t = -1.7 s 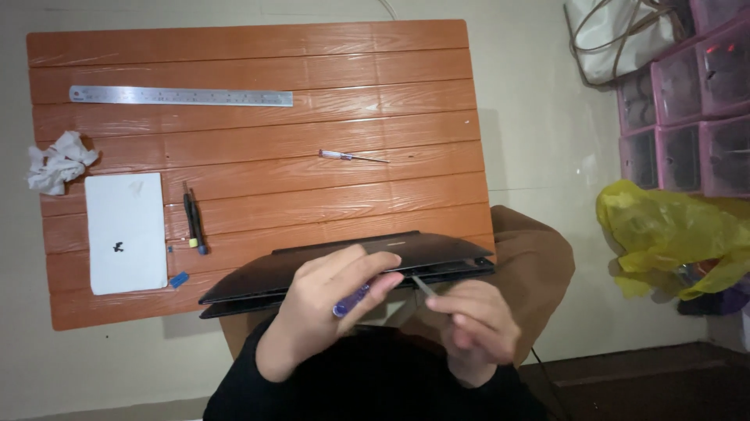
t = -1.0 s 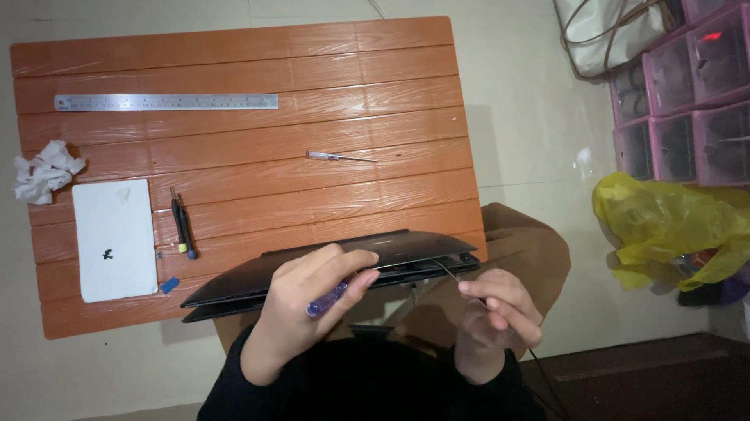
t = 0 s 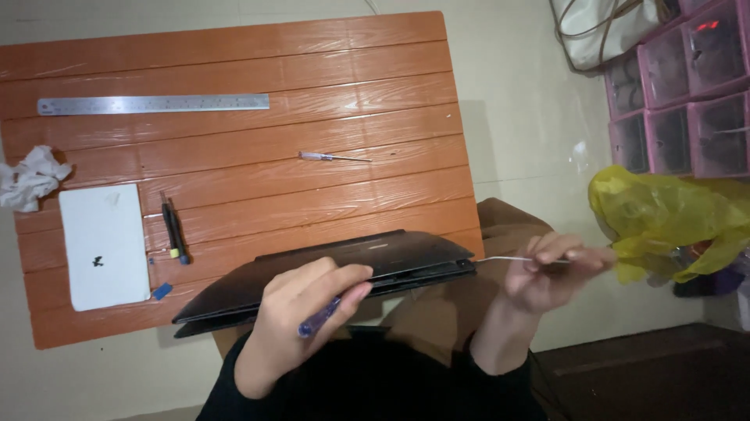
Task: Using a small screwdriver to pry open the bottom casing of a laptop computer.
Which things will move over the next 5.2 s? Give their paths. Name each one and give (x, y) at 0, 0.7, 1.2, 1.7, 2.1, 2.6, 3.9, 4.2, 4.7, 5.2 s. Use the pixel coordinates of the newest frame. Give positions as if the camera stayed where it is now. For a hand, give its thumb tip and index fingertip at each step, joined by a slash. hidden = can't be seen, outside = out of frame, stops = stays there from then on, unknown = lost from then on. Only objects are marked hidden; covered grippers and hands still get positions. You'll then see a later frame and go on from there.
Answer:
black laptop: (328, 271) (343, 256) (344, 250) (343, 249) (340, 247) (341, 246) (344, 243) (346, 249) (337, 256) (334, 255)
screwdriver with translucent purple handle: (323, 313) (318, 330) (322, 322) (321, 319) (320, 322) (319, 323) (326, 315) (330, 323) (328, 327) (331, 310)
flat metal pry tool: (519, 260) (480, 251) (468, 244) (468, 247) (468, 247) (464, 236) (510, 280) (487, 299) (475, 297) (459, 291)
left hand: (365, 288)/(367, 273) (364, 299)/(366, 287) (366, 293)/(368, 277) (367, 289)/(369, 275) (367, 287)/(368, 279) (367, 287)/(369, 275) (371, 279)/(373, 269) (376, 284)/(379, 269) (374, 288)/(377, 273) (373, 275)/(375, 261)
right hand: (592, 264)/(577, 257) (486, 255)/(482, 242) (492, 226)/(483, 196) (496, 229)/(491, 215) (491, 233)/(489, 220) (488, 226)/(488, 221) (581, 290)/(545, 290) (518, 328)/(538, 333) (501, 328)/(512, 337) (484, 323)/(483, 333)

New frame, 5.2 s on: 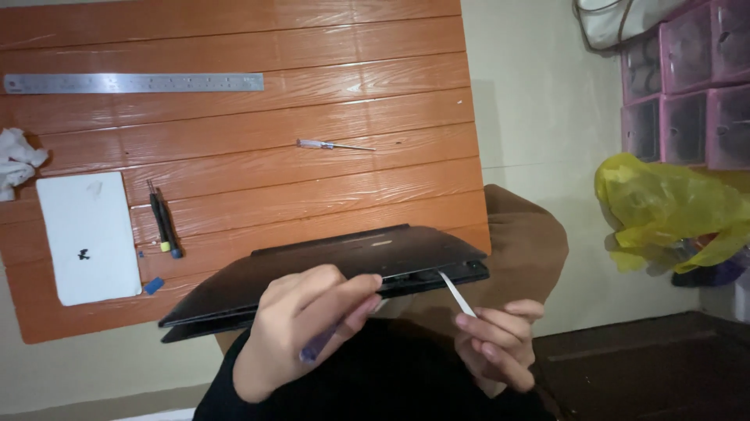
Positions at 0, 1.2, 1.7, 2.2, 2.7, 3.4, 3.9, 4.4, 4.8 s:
black laptop: (330, 272) (313, 285) (314, 287) (317, 286) (325, 281) (302, 285) (273, 292) (293, 287) (277, 292)
screwdriver with translucent purple handle: (327, 334) (326, 314) (328, 333) (317, 348) (233, 391) (241, 379) (242, 380) (241, 393) (241, 390)
flat metal pry tool: (464, 305) (429, 304) (413, 294) (417, 299) (417, 298) (415, 290) (390, 315) (360, 312) (363, 329)
left hand: (373, 294)/(376, 280) (366, 287)/(372, 272) (368, 297)/(375, 291) (363, 318)/(369, 304) (286, 355)/(297, 335) (299, 326)/(284, 320) (293, 327)/(280, 319) (296, 340)/(285, 329) (299, 334)/(287, 322)
right hand: (490, 340)/(489, 352) (469, 355)/(461, 352) (438, 327)/(437, 330) (441, 331)/(444, 339) (443, 328)/(441, 333) (448, 314)/(447, 319) (418, 346)/(409, 338) (381, 336)/(375, 319) (383, 377)/(393, 354)

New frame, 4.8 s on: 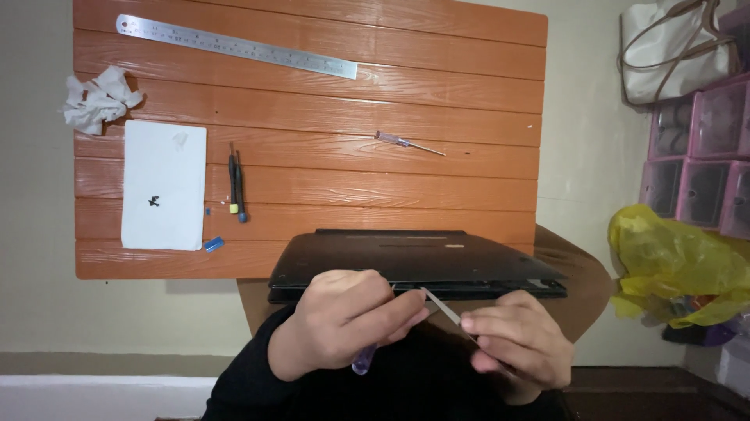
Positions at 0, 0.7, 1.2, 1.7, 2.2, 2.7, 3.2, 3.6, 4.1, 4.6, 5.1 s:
black laptop: (408, 264) (412, 264) (410, 264) (411, 265) (411, 265) (413, 264) (414, 265) (415, 268) (404, 269) (389, 272) (396, 268)
screwdriver with translucent purple handle: (368, 350) (369, 348) (368, 346) (388, 333) (389, 332) (388, 326) (390, 327) (378, 328) (286, 342) stops
flat metal pry tool: (452, 317) (456, 310) (448, 291) (447, 294) (484, 293) (489, 287) (479, 289) (476, 288) (476, 287) (487, 297) (426, 317)
left hand: (423, 307)/(420, 293) (424, 306)/(419, 294) (424, 306)/(418, 291) (427, 298)/(423, 281) (426, 292)/(423, 277) (423, 286)/(421, 272) (426, 287)/(422, 274) (420, 290)/(418, 283) (335, 299)/(336, 287) stops
right hand: (475, 364)/(479, 345) (468, 356)/(475, 340) (465, 311)/(459, 303) (462, 313)/(459, 306) (510, 322)/(509, 314) (527, 308)/(520, 297) (502, 310)/(499, 302) (505, 307)/(494, 298) (507, 300)/(500, 295) (526, 319)/(517, 308) (455, 364)/(454, 350)

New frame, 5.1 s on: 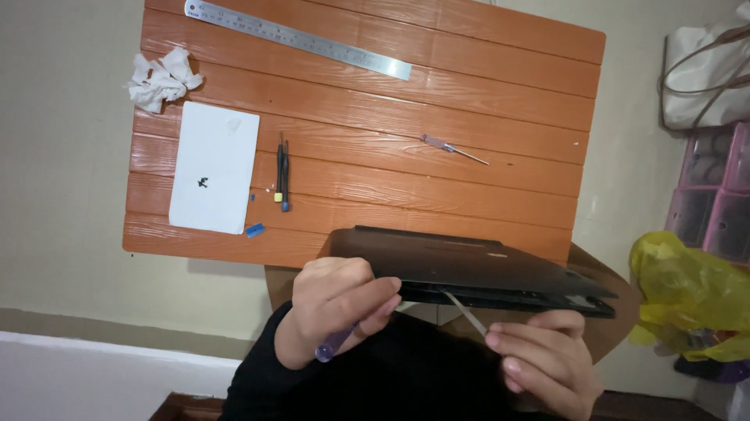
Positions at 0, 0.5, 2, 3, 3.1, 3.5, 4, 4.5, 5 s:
screwdriver with translucent purple handle: (342, 332) (340, 332) (312, 357) (327, 339) (329, 345) (343, 345) (344, 346) (340, 339) (336, 338)
flat metal pry tool: (473, 320) (459, 310) (461, 299) (460, 297) (459, 300) (458, 305) (447, 317) (421, 297) (402, 280)
left hand: (391, 297)/(395, 283) (389, 296)/(393, 284) (370, 346)/(338, 327) (363, 289)/(370, 279) (356, 293)/(369, 278) (356, 299)/(345, 309) (351, 310)/(345, 315) (355, 290)/(368, 270) (346, 286)/(365, 270)
right hand: (500, 370)/(502, 356) (485, 359)/(482, 345) (486, 333)/(487, 330) (485, 332)/(482, 327) (486, 334)/(483, 330) (483, 342)/(483, 340) (478, 374)/(476, 361) (434, 330)/(430, 319) (415, 294)/(412, 288)

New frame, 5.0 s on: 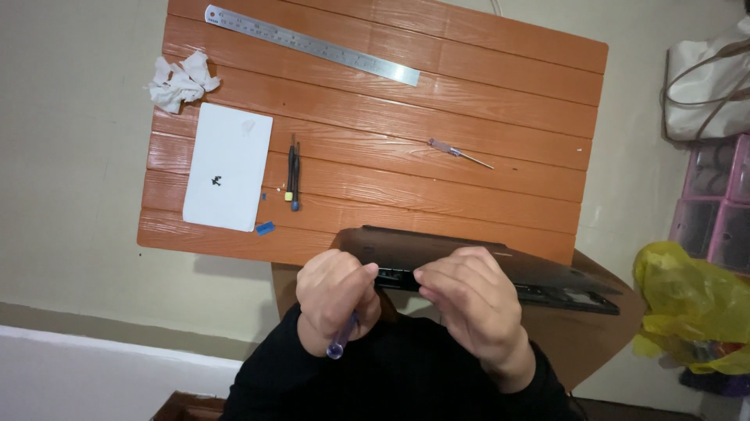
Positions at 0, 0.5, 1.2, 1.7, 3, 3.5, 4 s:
black laptop: (461, 265) (462, 269) (462, 272) (464, 273) (468, 281) (490, 288) (534, 284)
screwdriver with translucent purple handle: (347, 329) (343, 324) (330, 311) (329, 309) (320, 292) (347, 299) (407, 294)
left hand: (357, 279)/(376, 264) (360, 277)/(374, 265) (350, 272)/(357, 260) (350, 270)/(354, 258) (344, 265)/(359, 249) (372, 288)/(402, 267) (449, 298)/(450, 265)
right hand: (423, 288)/(421, 282) (419, 288)/(418, 273) (413, 280)/(417, 268) (414, 280)/(417, 268) (410, 282)/(414, 274) (434, 286)/(444, 285) (480, 282)/(492, 281)

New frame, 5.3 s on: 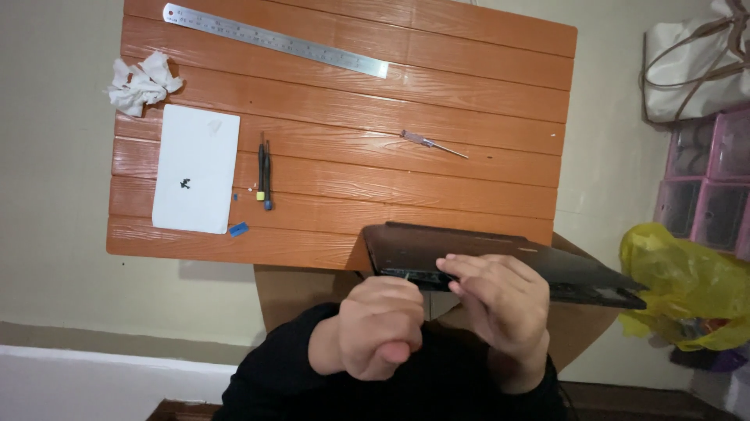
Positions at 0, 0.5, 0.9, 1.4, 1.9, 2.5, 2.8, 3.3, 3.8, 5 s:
black laptop: (490, 263) (479, 206) (488, 203) (494, 209) (499, 253) (487, 262) (488, 262) (489, 261) (485, 261) (474, 243)
screwdriver with translucent purple handle: (404, 281) (365, 268) (369, 243) (369, 243) (368, 288) (357, 286) (358, 284) (359, 280) (354, 277) (374, 289)
left hand: (401, 352)/(411, 349) (380, 291)/(372, 286) (405, 239)/(404, 166) (419, 215)/(415, 193) (414, 266)/(409, 231) (401, 272)/(401, 235) (401, 276)/(399, 235) (402, 280)/(400, 231) (326, 313)/(343, 218) (399, 275)/(395, 267)
right hand: (455, 279)/(459, 286) (422, 249)/(432, 247) (433, 236)/(439, 231) (443, 236)/(447, 233) (445, 275)/(446, 274) (429, 276)/(430, 274) (427, 274)/(430, 274) (431, 269)/(434, 268) (428, 266)/(431, 265) (463, 302)/(441, 276)

